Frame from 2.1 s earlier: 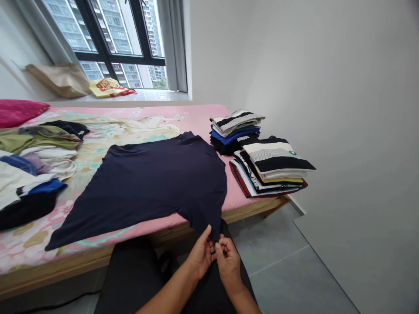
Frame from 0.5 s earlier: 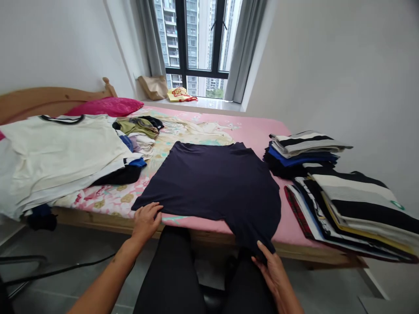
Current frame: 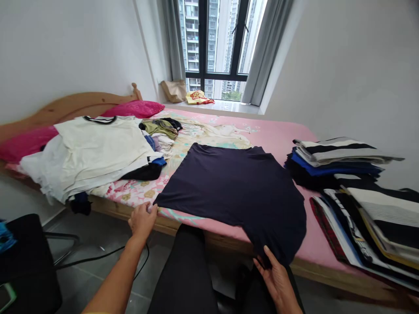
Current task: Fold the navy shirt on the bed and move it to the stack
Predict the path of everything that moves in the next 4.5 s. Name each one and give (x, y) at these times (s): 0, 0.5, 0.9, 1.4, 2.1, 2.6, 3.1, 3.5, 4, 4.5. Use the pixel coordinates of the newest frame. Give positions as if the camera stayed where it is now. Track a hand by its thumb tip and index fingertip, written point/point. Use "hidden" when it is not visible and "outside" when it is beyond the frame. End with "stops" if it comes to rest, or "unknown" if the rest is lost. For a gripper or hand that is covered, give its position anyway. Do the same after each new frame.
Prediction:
navy shirt: (232, 187) (232, 187) (228, 187) (227, 186) (224, 205) (226, 183) (229, 182) (228, 179) (225, 180) (224, 179)
left hand: (155, 205)/(150, 203) (160, 203)/(159, 205) (159, 202)/(157, 200) (157, 204)/(155, 199) (145, 228)/(141, 222) (162, 180)/(159, 178) (164, 189)/(162, 187) (182, 189)/(181, 183) stops
right hand: (264, 249)/(266, 249) (265, 245)/(268, 245) (269, 238)/(267, 241) (268, 244)/(270, 246) (280, 300)/(285, 291) (281, 211)/(284, 211) (308, 229)/(310, 231) (305, 226)/(307, 224) (307, 221)/(307, 227) (298, 209)/(298, 208)

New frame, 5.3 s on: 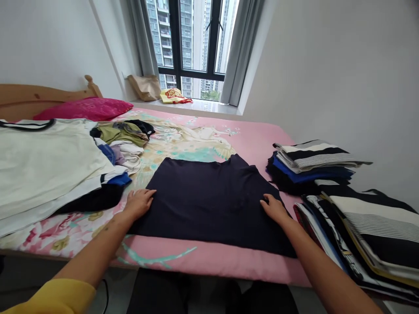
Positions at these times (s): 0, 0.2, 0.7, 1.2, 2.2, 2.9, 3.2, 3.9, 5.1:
navy shirt: (208, 201) (208, 198) (211, 199) (206, 198) (212, 201) (209, 211) (211, 209) (208, 209) (202, 205)
left hand: (152, 197)/(156, 191) (151, 199)/(152, 199) (166, 207)/(173, 204) (147, 233)/(153, 219) (130, 229)/(149, 218) (170, 234)/(181, 230) (155, 218)/(161, 209) (186, 198)/(188, 189) (170, 166)/(171, 164)
right hand: (263, 200)/(264, 195) (258, 200)/(261, 199) (255, 204)/(254, 201) (308, 263)/(298, 243) (315, 259)/(294, 245) (232, 237)/(218, 230) (242, 220)/(235, 217) (219, 200)/(217, 191) (232, 166)/(233, 160)

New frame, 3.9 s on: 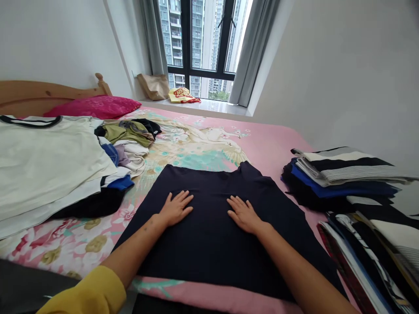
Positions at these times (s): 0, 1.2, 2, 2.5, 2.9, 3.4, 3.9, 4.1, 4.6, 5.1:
navy shirt: (216, 222) (208, 214) (215, 239) (211, 238) (211, 234) (215, 224) (216, 220) (213, 220) (214, 222) (218, 224)
left hand: (192, 208)/(194, 196) (175, 169)/(176, 166) (147, 202)/(153, 204) (145, 204)/(152, 203) (245, 235)/(244, 207) (267, 186)/(266, 188) (273, 224)/(284, 221) (265, 231)/(279, 227) (268, 233)/(281, 227) (276, 212)/(270, 223)
right hand: (229, 212)/(227, 201) (242, 172)/(244, 165) (266, 216)/(262, 211) (276, 221)/(267, 205) (282, 216)/(278, 200) (280, 220)/(276, 221) (276, 207)/(271, 193) (287, 204)/(282, 192) (291, 200)/(285, 193) (314, 235)/(306, 221)

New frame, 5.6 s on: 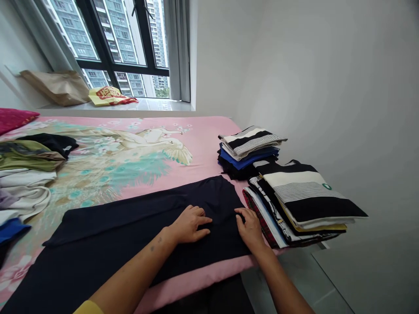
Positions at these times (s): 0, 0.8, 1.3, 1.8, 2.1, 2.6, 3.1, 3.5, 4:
navy shirt: (145, 235) (143, 246) (153, 247) (150, 247) (153, 245) (149, 245) (149, 245) (149, 246) (138, 251)
left hand: (209, 231)/(212, 223) (180, 239)/(182, 227) (92, 262)/(105, 249) (64, 260)/(71, 251) (60, 251)/(73, 243) (60, 249)/(71, 242) (56, 246)/(67, 242) (60, 241)/(60, 240) (47, 260)/(58, 251)
right hand: (239, 215)/(235, 211) (215, 222)/(213, 220) (211, 233)/(207, 229) (186, 223)/(184, 213) (195, 216)/(191, 211) (200, 210)/(190, 206) (198, 207)/(197, 204) (197, 199)/(194, 195) (199, 213)/(195, 209)

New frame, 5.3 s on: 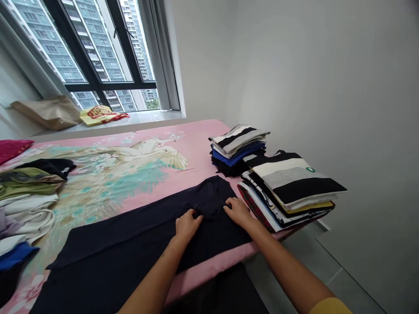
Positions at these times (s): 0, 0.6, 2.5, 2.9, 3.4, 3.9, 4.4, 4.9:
left hand: (201, 215)/(198, 215) (195, 226)/(208, 207) (209, 213)/(214, 212) (216, 226)/(219, 220) (184, 219)/(188, 213) (184, 225)/(189, 218) (224, 239)/(223, 236) (212, 260)/(216, 243)
right hand: (226, 206)/(227, 206) (231, 218)/(227, 217) unknown

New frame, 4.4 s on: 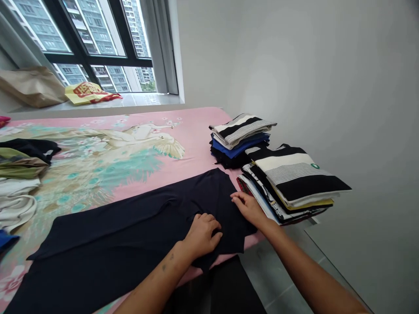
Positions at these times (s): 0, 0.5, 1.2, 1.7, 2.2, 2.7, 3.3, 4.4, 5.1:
navy shirt: (137, 235) (144, 235) (141, 234) (143, 233) (153, 223) (162, 219) (157, 220) (161, 226) (161, 236)
left hand: (221, 235)/(221, 231) (208, 255)/(212, 239) (199, 204)/(191, 194) (186, 203)/(187, 190) (216, 194)/(219, 193) (220, 188)/(219, 188) (219, 188)/(215, 187) (206, 184)/(202, 186) (196, 189)/(193, 183)
right hand: (234, 198)/(230, 196) (236, 233)/(234, 234) (227, 181)/(226, 183) (248, 218)/(247, 217) (261, 228)/(250, 219) (257, 221)/(256, 225) (258, 222)/(256, 223) (220, 212)/(217, 201) (214, 219)/(214, 204)

